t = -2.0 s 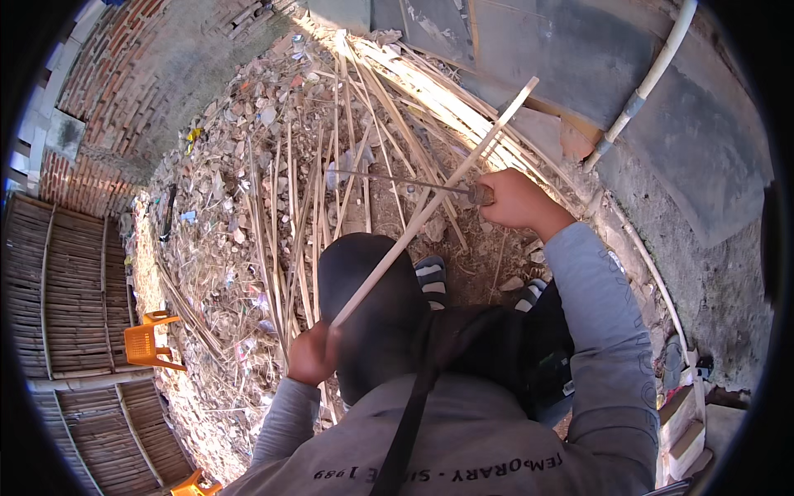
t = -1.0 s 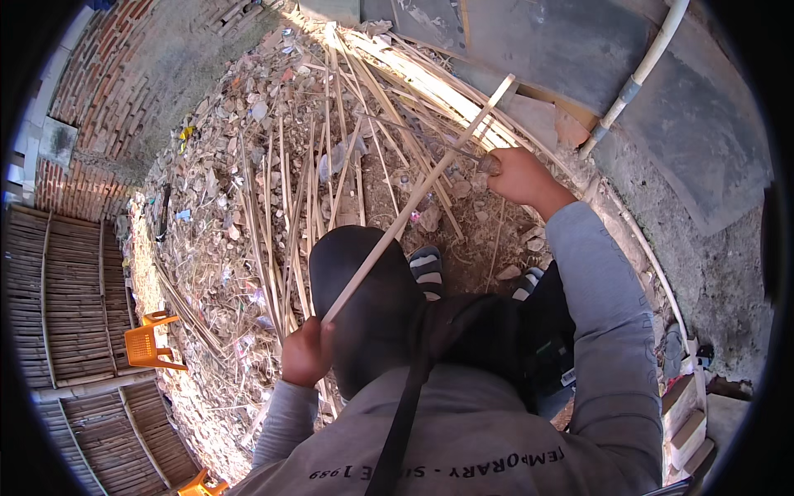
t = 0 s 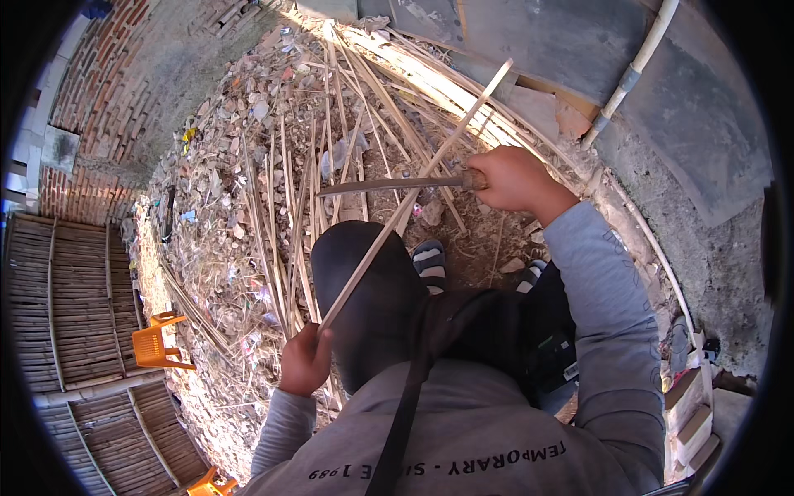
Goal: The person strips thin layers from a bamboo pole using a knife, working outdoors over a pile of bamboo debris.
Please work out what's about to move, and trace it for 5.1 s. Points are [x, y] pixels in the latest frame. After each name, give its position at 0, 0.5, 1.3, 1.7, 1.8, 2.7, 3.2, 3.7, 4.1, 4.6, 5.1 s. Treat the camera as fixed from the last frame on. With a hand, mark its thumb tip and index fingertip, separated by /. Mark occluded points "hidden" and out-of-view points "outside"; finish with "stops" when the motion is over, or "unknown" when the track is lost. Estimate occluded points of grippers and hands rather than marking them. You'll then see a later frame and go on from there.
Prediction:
long-bladed knife: [403, 182] [396, 185] [390, 183] [392, 172] [418, 144] [421, 120] [408, 152] [459, 111] [427, 131] [439, 114] [406, 149]
right hand: [482, 192]/[482, 178] [476, 195]/[477, 181] [475, 193]/[473, 174] [481, 187]/[477, 168] [487, 181]/[484, 165] [490, 169]/[488, 153] [493, 175]/[492, 159] [508, 156]/[506, 141] [496, 168]/[491, 146] [504, 161]/[503, 152] [498, 166]/[494, 148]

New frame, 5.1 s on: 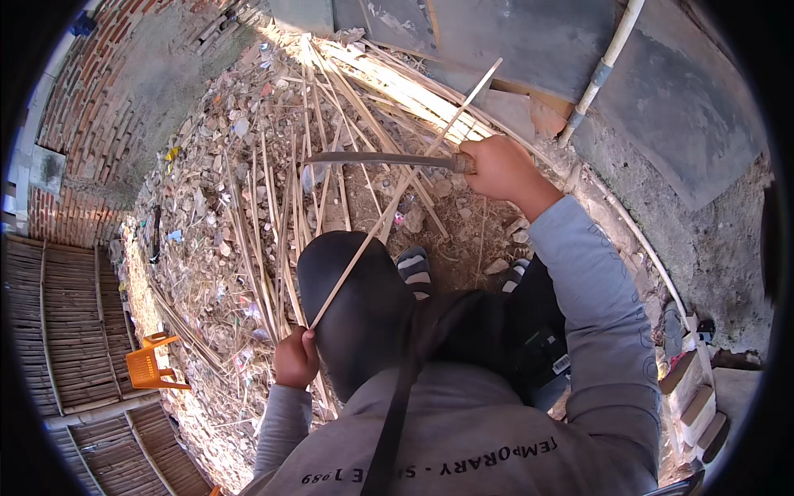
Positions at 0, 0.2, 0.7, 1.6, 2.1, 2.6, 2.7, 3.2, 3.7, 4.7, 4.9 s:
long-bladed knife: [390, 157] [445, 121] [388, 164] [461, 105] [430, 115] [416, 139] [439, 119] [400, 145] [386, 178] [388, 157] [408, 130]
thin bamboo strip: [401, 192] [412, 206] [407, 194] [411, 196] [405, 197] [407, 199] [410, 199] [409, 191] [408, 199] [402, 193] [399, 199]
right hand: [481, 170]/[477, 153] [504, 160]/[501, 145] [474, 174]/[470, 159] [507, 146]/[504, 137] [492, 158]/[489, 143] [489, 172]/[486, 155] [498, 162]/[496, 145] [482, 171]/[478, 158] [473, 184]/[474, 171] [464, 178]/[463, 161] [467, 175]/[467, 159]

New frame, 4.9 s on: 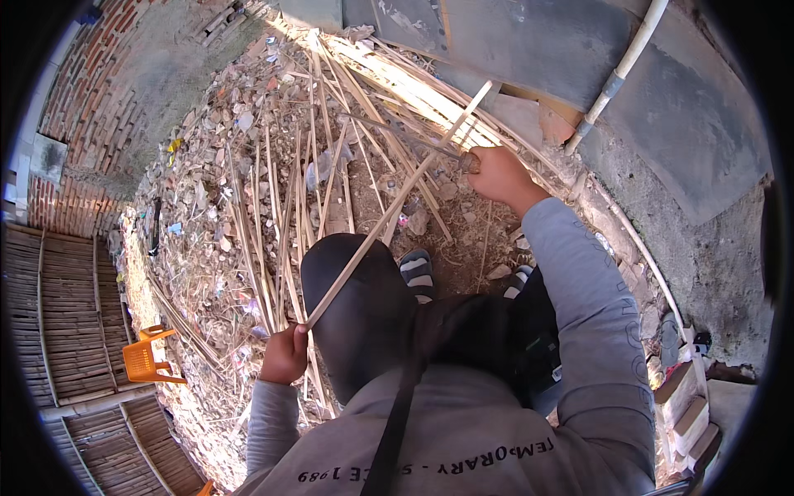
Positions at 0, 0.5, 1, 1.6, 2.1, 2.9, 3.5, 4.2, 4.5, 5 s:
long-bladed knife: [407, 134] [399, 131] [425, 112] [408, 122] [380, 184] [383, 178] [363, 209] [362, 212] [382, 177] [377, 185]
thin bamboo strip: [397, 203] [392, 193] [388, 185] [382, 185] [370, 195] [386, 177] [403, 190] [404, 190] [413, 197] [411, 191]
left hand: [302, 325]/[302, 344] [300, 324]/[304, 350] [299, 324]/[311, 347] [314, 333]/[301, 339] [307, 352]/[291, 353] [313, 339]/[312, 353] [322, 335]/[316, 348] stops
right hand: [466, 181]/[466, 164] [465, 179]/[464, 159] [469, 166]/[472, 150] [467, 168]/[472, 152] [456, 195]/[460, 181] [457, 202]/[454, 189] [445, 220]/[440, 207] [443, 211]/[440, 196] [460, 204]/[457, 188] [451, 204]/[450, 191]

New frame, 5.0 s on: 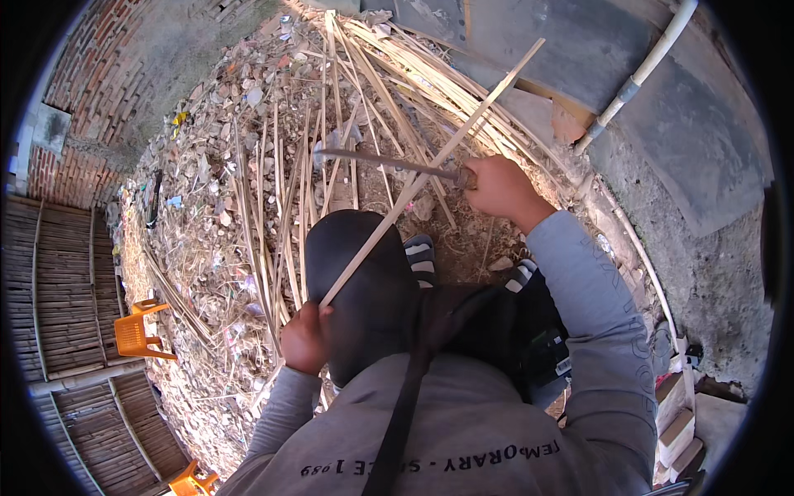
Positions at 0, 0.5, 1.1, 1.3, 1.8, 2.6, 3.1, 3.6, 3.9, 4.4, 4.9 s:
long-bladed knife: [396, 162] [430, 129] [400, 139] [409, 136] [445, 122] [404, 166] [393, 169] [383, 173] [357, 217] [382, 168] [391, 155]
thin bamboo strip: [429, 172] [430, 178] [434, 159] [430, 156] [433, 169] [435, 163] [434, 155] [429, 147] [422, 141] [403, 151] [410, 151]
right hand: [469, 190]/[469, 177] [483, 169]/[485, 153] [472, 180]/[473, 161] [479, 180]/[479, 167] [500, 173]/[498, 161] [487, 179]/[480, 160] [476, 189]/[472, 167] [463, 190]/[463, 177] [446, 207]/[445, 195] [462, 193]/[452, 175] [466, 184]/[464, 169]

